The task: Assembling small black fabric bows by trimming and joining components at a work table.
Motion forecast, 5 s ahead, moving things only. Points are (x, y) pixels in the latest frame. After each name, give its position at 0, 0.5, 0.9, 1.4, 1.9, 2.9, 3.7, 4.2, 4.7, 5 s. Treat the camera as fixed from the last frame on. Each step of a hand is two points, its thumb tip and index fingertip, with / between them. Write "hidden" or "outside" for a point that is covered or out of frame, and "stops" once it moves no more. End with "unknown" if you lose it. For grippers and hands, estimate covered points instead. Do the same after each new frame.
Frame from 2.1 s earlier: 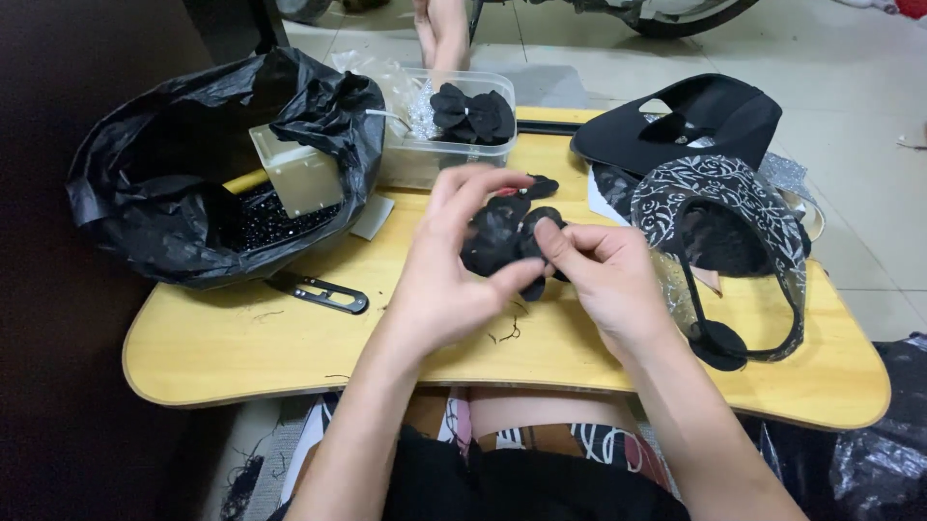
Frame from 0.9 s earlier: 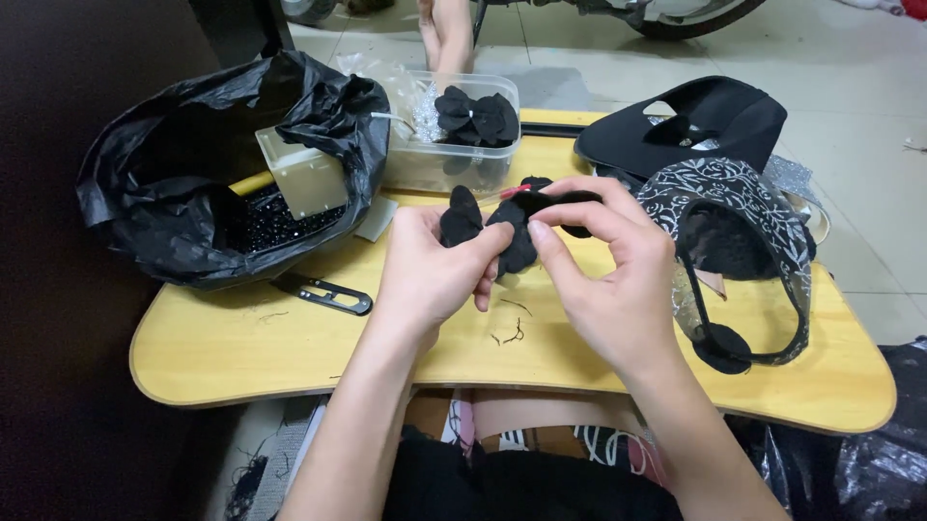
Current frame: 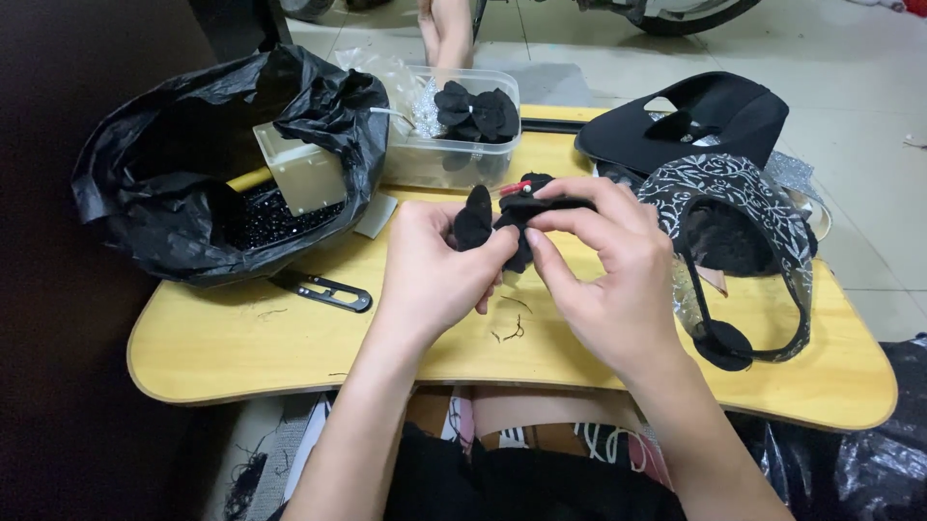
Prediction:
black fabric bow with glue marks: (474, 220) (480, 223) (465, 218) (482, 222) (500, 223) stops
black fabric bow: (547, 204) (544, 204) (585, 198) (545, 208) (574, 202) (569, 190) (571, 191) (574, 193) (565, 197) (561, 202)
left hand: (504, 237)/(511, 247) (510, 239)/(502, 269) (508, 231)/(486, 266) (509, 240)/(499, 271) (522, 245)/(520, 262) (552, 225)/(545, 252) (531, 210)/(503, 172) (510, 203)/(477, 165) (518, 216)/(501, 170) (523, 222)/(501, 169)
right hand: (537, 229)/(531, 230) (541, 230)/(540, 235) (578, 215)/(576, 223) (541, 230)/(539, 238) (565, 225)/(559, 225) (554, 217)/(558, 206) (560, 214)/(554, 211) (568, 208)/(562, 212) (551, 218)/(552, 222) (549, 222)/(548, 231)

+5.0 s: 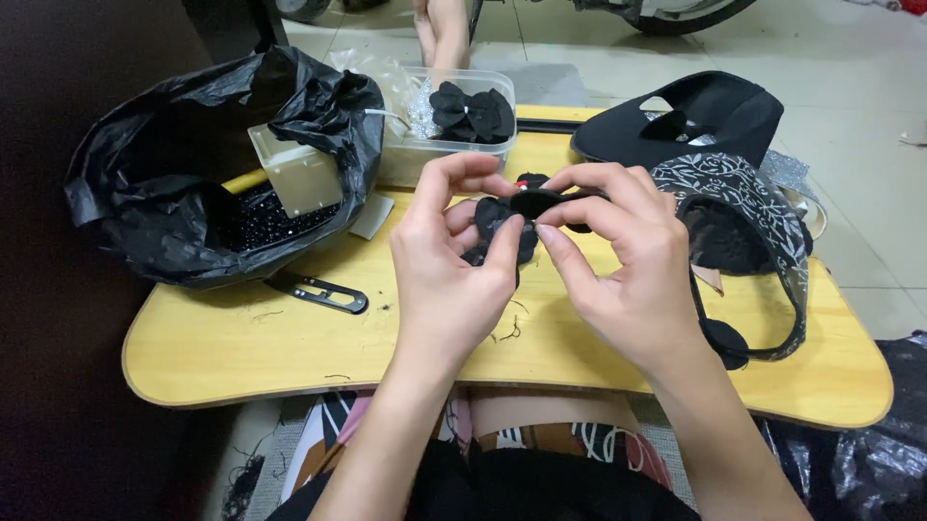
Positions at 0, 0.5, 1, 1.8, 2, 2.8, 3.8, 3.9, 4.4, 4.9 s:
black fabric bow with glue marks: (498, 223) (499, 227) (482, 221) (522, 230) (535, 213) (548, 208) (291, 290) (290, 294) (343, 282) (377, 268)
black fabric bow: (555, 203) (548, 205) (612, 184) (569, 198) (595, 190) (608, 188) (559, 258) stops
black thread snips: (317, 292) (317, 292) (317, 292) (317, 292) (317, 292) (317, 292) (334, 294) (338, 284) (363, 217) (354, 246)
left hand: (517, 223)/(494, 170) (516, 225)/(494, 172) (500, 219)/(471, 172) (499, 207)/(490, 187) (452, 193)/(478, 195) (481, 197)/(519, 215) (277, 264)/(270, 245) (278, 265)/(275, 249) (322, 254)/(325, 243) (356, 241)/(360, 233)
right hand: (543, 223)/(542, 231) (546, 229)/(546, 238) (608, 203)/(607, 205) (558, 208)/(555, 210) (567, 190)/(563, 190) (581, 191)/(578, 195) (347, 305)/(336, 285) (344, 307)/(321, 287) (408, 218)/(403, 235) (389, 238)/(381, 261)

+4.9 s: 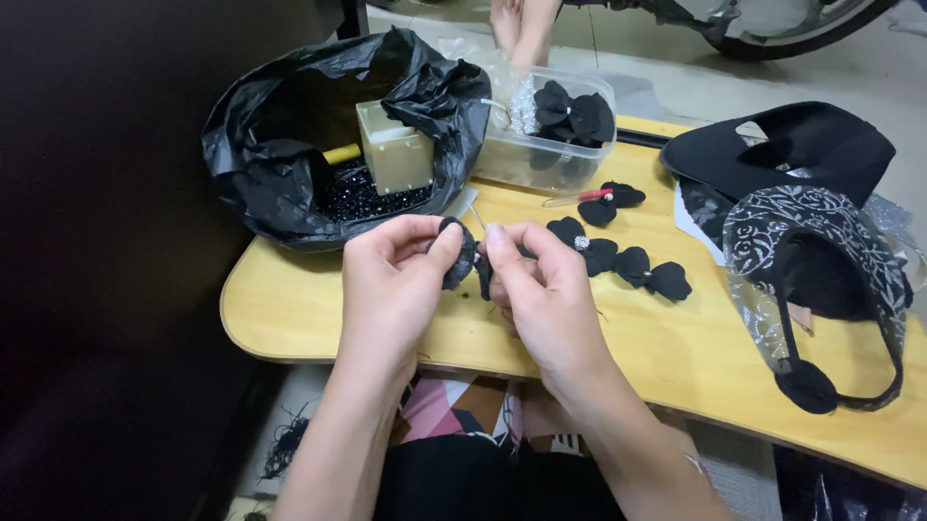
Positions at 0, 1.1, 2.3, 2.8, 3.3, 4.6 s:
black thread snips: (484, 234) (501, 251) (504, 244) (506, 251) (508, 251) (507, 244)
left hand: (454, 228)/(455, 222) (466, 231)/(477, 224) stops
right hand: (492, 231)/(478, 252) (492, 240)/(486, 254) (509, 242)/(500, 256) (504, 244)/(495, 257) (501, 243)/(496, 257) (514, 243)/(504, 254)

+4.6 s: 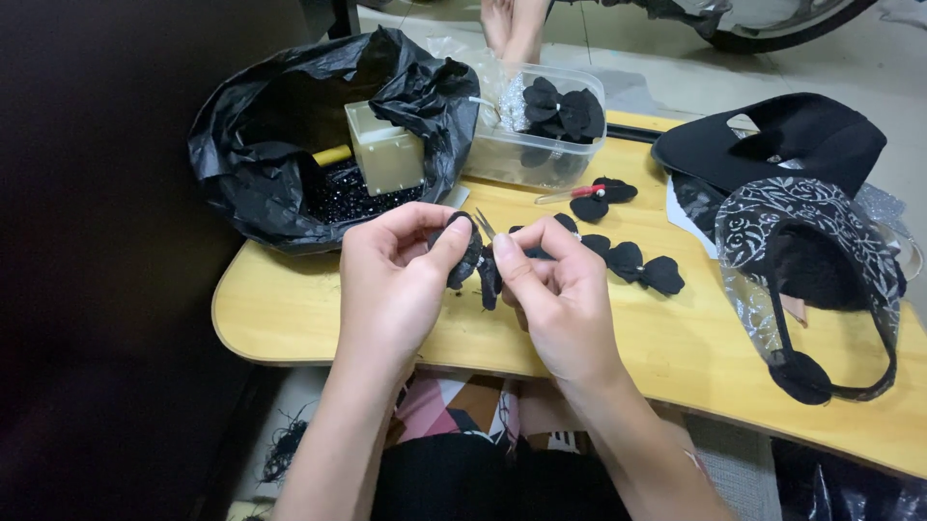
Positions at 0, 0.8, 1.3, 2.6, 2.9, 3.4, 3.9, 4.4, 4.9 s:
black fabric bow with glue marks: (475, 262) (480, 265) (483, 260) (495, 224) (495, 213) (501, 210) (517, 191) (492, 215) (504, 249)
black thread snips: (494, 242) (509, 233) (531, 238) (564, 232) (569, 233) (581, 228) (578, 231) (568, 217) (525, 225)
left hand: (461, 227)/(470, 222) (466, 233)/(475, 229) (455, 218)/(469, 216) (388, 188)/(466, 199) (408, 191)/(469, 200) (467, 226)/(483, 213) (506, 221)/(503, 216) (467, 204)/(473, 199) (490, 213)/(502, 208)
right hand: (504, 241)/(494, 252) (516, 231)/(505, 248) (498, 246)/(495, 262) (519, 224)/(516, 234) (536, 228)/(533, 261) (543, 227)/(526, 246) (526, 235)/(533, 230) (567, 202)/(540, 217) (525, 224)/(515, 253)

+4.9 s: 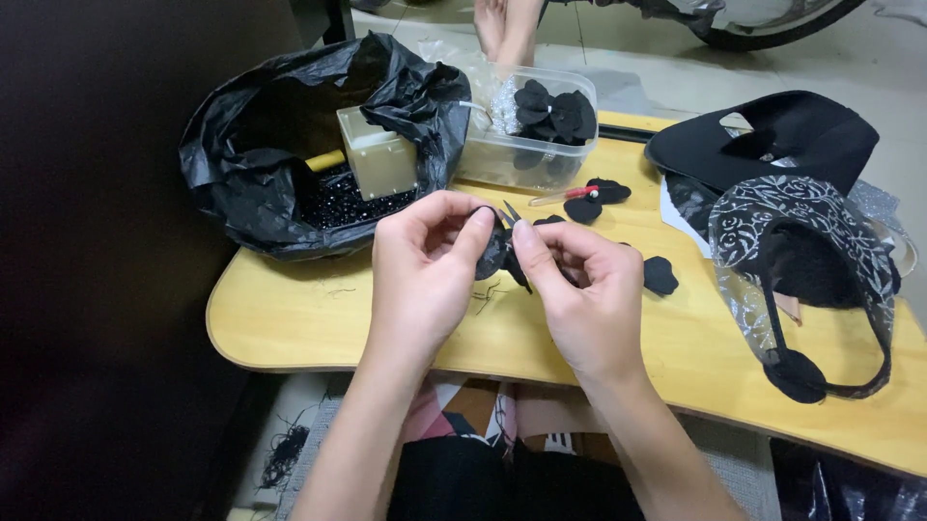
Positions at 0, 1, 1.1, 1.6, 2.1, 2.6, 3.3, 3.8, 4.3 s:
black thread snips: (517, 227) (519, 233) (530, 224) (567, 234) (535, 246) (536, 247) (542, 249) (583, 229) (591, 221)
left hand: (483, 216)/(494, 210) (494, 226)/(503, 220) (498, 227)/(504, 219) (509, 216)/(511, 208) (503, 214)/(501, 208) (514, 215)/(511, 209) (511, 220)/(509, 214) (512, 231)/(509, 230) (529, 233)/(524, 221)
right hand: (517, 226)/(507, 256) (525, 229)/(507, 254) (534, 221)/(516, 251) (521, 233)/(519, 250) (546, 212)/(509, 244) (542, 212)/(521, 257) (548, 213)/(516, 246) (528, 224)/(529, 221) (547, 227)/(547, 232)

